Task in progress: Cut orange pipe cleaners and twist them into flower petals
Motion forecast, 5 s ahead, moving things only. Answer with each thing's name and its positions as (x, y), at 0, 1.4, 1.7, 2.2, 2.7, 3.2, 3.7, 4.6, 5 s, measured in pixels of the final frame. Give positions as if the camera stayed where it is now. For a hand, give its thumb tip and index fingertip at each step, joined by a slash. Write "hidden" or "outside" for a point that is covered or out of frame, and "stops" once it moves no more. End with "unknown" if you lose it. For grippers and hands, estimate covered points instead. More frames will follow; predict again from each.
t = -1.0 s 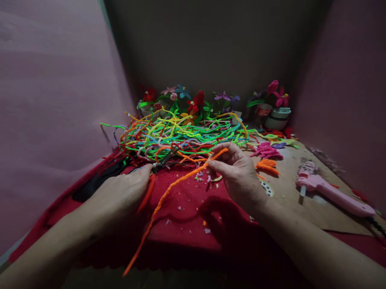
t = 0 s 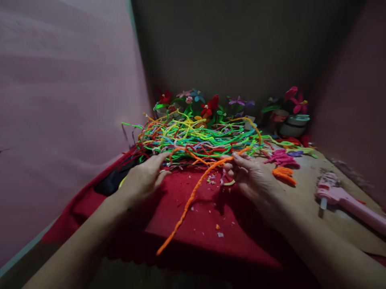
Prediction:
orange pipe cleaner: (197, 186) (222, 160) (227, 162) (222, 152) (212, 153) (212, 152) (208, 158) (217, 156) (215, 154)
left hand: (169, 172)/(170, 157) (224, 162)/(227, 164) (225, 156)/(225, 161) (230, 155)/(230, 157) (218, 151)/(219, 152) (221, 154)/(218, 162) (214, 146)/(206, 155) (189, 135)/(191, 135) (222, 161)/(222, 163)
right hand: (232, 156)/(236, 157) (233, 153)/(232, 151) (238, 148)/(230, 147) (227, 157)/(231, 165) (222, 164)/(217, 165) (217, 166)/(218, 176) (211, 172)/(213, 181) (220, 166)/(220, 173) (219, 165)/(218, 172)

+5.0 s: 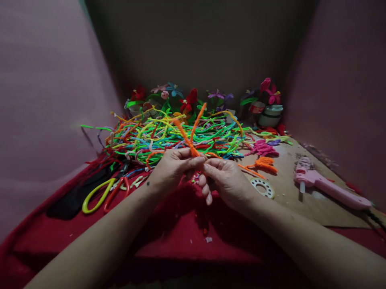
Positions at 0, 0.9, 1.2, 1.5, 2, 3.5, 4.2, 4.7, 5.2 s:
orange pipe cleaner: (195, 153) (193, 159) (196, 160) (196, 160) (199, 159) (196, 168) (197, 160) (199, 167) (201, 172)
left hand: (203, 160)/(204, 162) (198, 152)/(193, 160) (200, 155)/(193, 163) (200, 155)/(195, 164) (202, 157)/(198, 165) (197, 171)/(200, 165) (196, 157)/(189, 165) (198, 171)/(196, 177) (199, 168)/(195, 174)
right hand: (199, 165)/(199, 172) (198, 170)/(199, 178) (198, 170)/(194, 175) (198, 170)/(196, 176) (202, 168)/(201, 173) (203, 169)/(202, 181) (199, 168)/(201, 178) (204, 167)/(195, 158) (199, 174)/(199, 180)

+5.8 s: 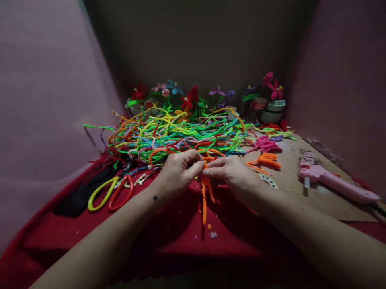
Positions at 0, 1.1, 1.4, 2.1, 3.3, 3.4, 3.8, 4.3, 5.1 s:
orange pipe cleaner: (206, 177) (209, 165) (212, 165) (210, 162) (213, 161) (212, 161) (210, 165) (209, 164) (209, 162)
left hand: (204, 164)/(204, 169) (213, 167)/(202, 178) (216, 171)/(202, 181) (214, 167)/(203, 177) (211, 162)/(209, 154) (213, 164)/(208, 156) (217, 166)/(206, 159) (217, 163)/(204, 159) (214, 163)/(208, 155)
right hand: (200, 173)/(203, 176) (209, 156)/(211, 159) (212, 152)/(212, 155) (209, 155)/(210, 160) (214, 150)/(214, 154) (213, 150)/(214, 154) (210, 155)/(210, 158) stops

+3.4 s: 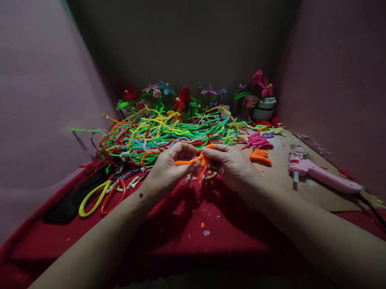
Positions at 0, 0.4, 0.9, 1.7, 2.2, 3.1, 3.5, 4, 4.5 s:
orange pipe cleaner: (202, 161) (200, 165) (200, 163) (199, 161) (202, 163) (203, 170) (201, 169) (202, 167) (200, 162)
left hand: (202, 163)/(198, 155) (207, 166)/(197, 159) (206, 162)/(195, 158) (204, 163)/(198, 155) (195, 160)/(205, 157) (186, 172)/(188, 176) (193, 172)/(193, 178) (198, 169)/(196, 157) (208, 174)/(209, 160)
right hand: (203, 150)/(204, 154) (199, 154)/(201, 158) (200, 154)/(200, 158) (201, 153)/(200, 156) (200, 157)/(197, 156) (198, 164)/(202, 172) (199, 163)/(205, 172) (199, 161)/(200, 166) (200, 154)/(199, 157)

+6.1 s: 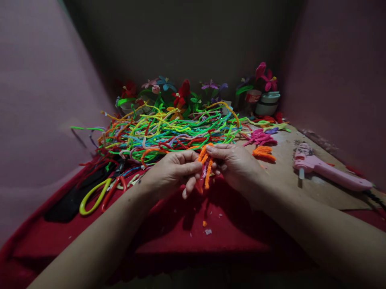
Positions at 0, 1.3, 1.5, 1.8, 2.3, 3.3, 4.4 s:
orange pipe cleaner: (205, 160) (201, 148) (200, 149) (199, 147) (199, 149) (206, 163) (194, 167)
left hand: (202, 165)/(200, 171) (204, 160)/(201, 156) (203, 162)/(201, 157) (201, 158)/(200, 152) (204, 162)/(204, 162) (207, 169)/(203, 178) (195, 153)/(193, 160)
right hand: (205, 149)/(206, 155) (205, 153)/(208, 155) (202, 157)/(204, 161) (202, 150)/(203, 164) (199, 150)/(203, 157) (207, 146)/(210, 154) (190, 166)/(198, 180)

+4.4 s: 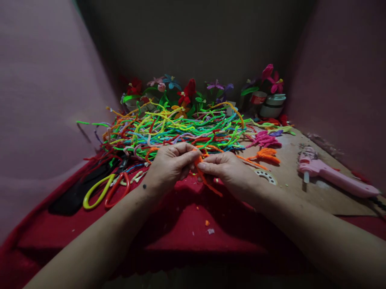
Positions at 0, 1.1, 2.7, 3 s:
scissors with red and yellow handles: (118, 176) (118, 176) hidden (100, 198)
orange pipe cleaner: (200, 166) (197, 162) (191, 169) (189, 171)
left hand: (201, 152)/(199, 159) (205, 165)/(204, 166) unknown
right hand: (196, 165)/(203, 179) (202, 168)/(212, 183) (199, 170)/(197, 176) (198, 170)/(195, 175)

